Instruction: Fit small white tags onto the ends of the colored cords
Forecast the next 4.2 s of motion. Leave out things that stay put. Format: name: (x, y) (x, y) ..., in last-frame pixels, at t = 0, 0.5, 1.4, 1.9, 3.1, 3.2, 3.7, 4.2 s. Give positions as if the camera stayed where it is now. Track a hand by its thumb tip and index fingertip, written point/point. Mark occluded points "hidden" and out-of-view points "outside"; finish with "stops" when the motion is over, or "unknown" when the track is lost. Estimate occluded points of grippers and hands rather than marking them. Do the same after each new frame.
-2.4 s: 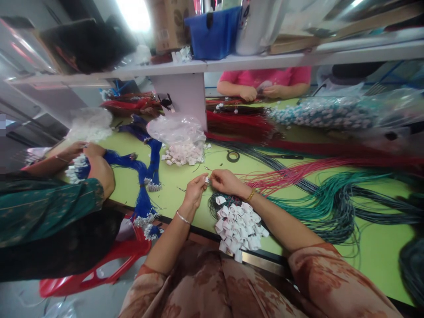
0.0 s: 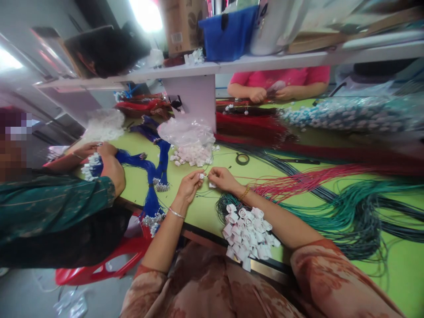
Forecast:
small white tag: (201, 176) (205, 178) (211, 181) (214, 184) stops
left hand: (202, 174)/(203, 172) (206, 174)/(206, 173) (210, 176)/(210, 177) (213, 181)/(213, 182) (211, 180)/(211, 180) (211, 180)/(211, 180) (214, 181)/(214, 181) (214, 182)/(214, 181)
right hand: (208, 177)/(210, 179) (209, 179)/(211, 182) (222, 175)/(222, 176) (219, 187)/(219, 187) (221, 180)/(223, 183) (221, 180)/(223, 184) (221, 183)/(223, 186) (219, 178)/(221, 182)

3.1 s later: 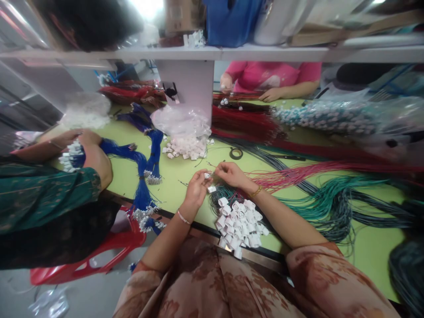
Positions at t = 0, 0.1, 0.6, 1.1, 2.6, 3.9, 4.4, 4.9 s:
small white tag: (207, 176) (207, 176) (210, 177) (209, 178) (207, 178) (212, 195) stops
left hand: (206, 173)/(205, 173) (205, 173)/(205, 172) (209, 174)/(209, 173) (208, 175)/(209, 174) (207, 174)/(208, 173) (201, 180)/(201, 175) (171, 163)/(174, 161) (185, 163)/(184, 162)

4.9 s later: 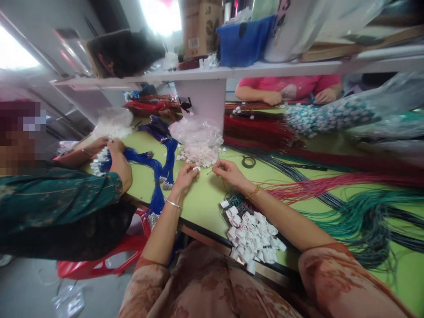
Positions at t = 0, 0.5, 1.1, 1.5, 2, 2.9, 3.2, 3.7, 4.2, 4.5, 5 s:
small white tag: (196, 169) (211, 172) (213, 176) (214, 176) (214, 177) (210, 175) (210, 175) (214, 178) stops
left hand: (198, 170)/(197, 169) (212, 169)/(212, 171) (213, 168)/(215, 172) (214, 169)/(215, 172) (214, 170)/(215, 174) (208, 168)/(211, 171) (208, 169)/(211, 171) (213, 171)/(216, 172) (215, 172)/(216, 174) (213, 171)/(214, 173) (217, 174)/(217, 174)
right hand: (213, 170)/(215, 172) (221, 173)/(222, 176) (218, 177)/(219, 180) (219, 177)/(218, 179) (218, 180)/(218, 182) (217, 177)/(217, 178) (219, 178)/(219, 180) (218, 179)/(220, 182) (220, 176)/(221, 180) (221, 178)/(220, 180) (228, 173)/(229, 174)

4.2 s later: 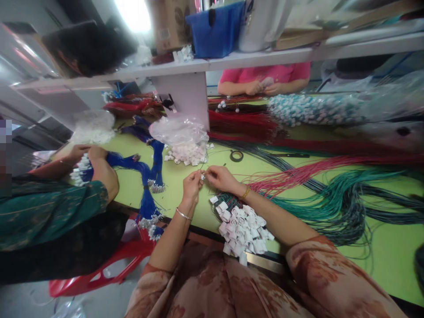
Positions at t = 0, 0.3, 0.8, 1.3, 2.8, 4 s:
small white tag: (203, 177) (202, 176) (204, 178) (202, 175) (207, 177) (224, 173)
bundle of pink, green and gray cords with white tags: (292, 193) (292, 193) (292, 193) (292, 193) (292, 193) (288, 215)
left hand: (202, 170)/(204, 172) (200, 170)/(202, 171) (205, 172)/(206, 172) (202, 172)/(203, 171) (208, 171)/(208, 175) (282, 243)/(279, 218)
right hand: (208, 174)/(209, 177) (209, 176)/(208, 177) (217, 170)/(218, 170) (210, 174)/(210, 175) (209, 178)/(215, 180) (280, 240)/(261, 191)

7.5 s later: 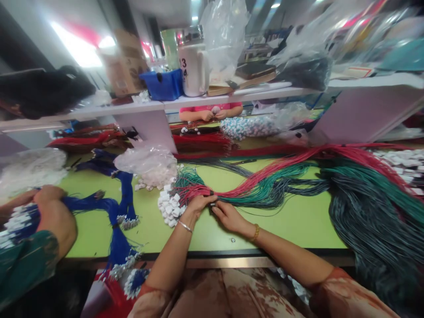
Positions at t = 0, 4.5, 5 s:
bundle of pink, green and gray cords with white tags: (232, 195) hidden (341, 174)
bundle of dark gray cords: (238, 170) (267, 172) (250, 176)
left hand: (217, 197)/(216, 196) (259, 192)/(258, 180) (228, 176)/(228, 170)

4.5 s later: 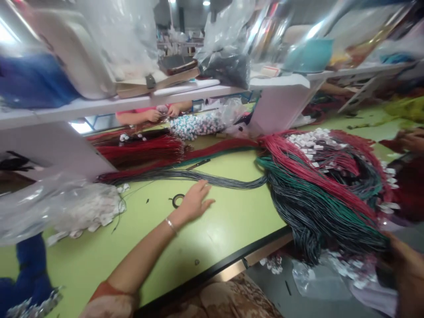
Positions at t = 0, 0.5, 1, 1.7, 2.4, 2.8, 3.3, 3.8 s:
bundle of pink and green cords: (199, 154) (199, 154) (202, 157) (195, 185) (197, 189) (194, 191) (196, 189) (196, 186)
bundle of dark gray cords: (215, 180) (202, 185) (194, 192) (197, 204) (192, 218) (188, 222) stops
small dark thread snips: (199, 164) (199, 164) (199, 164) (199, 164) (207, 201) (192, 191) (157, 188) (169, 182)
clear plastic bag of white tags: (56, 205) (56, 205) (56, 205) (56, 205) (56, 205) outside outside outside
left hand: (213, 201)/(212, 186) (182, 188)/(182, 180) (161, 184)/(159, 189) (160, 197)/(159, 187) (154, 218)/(150, 201) (113, 226)/(109, 211) (143, 232)/(142, 214) (160, 229)/(157, 227)

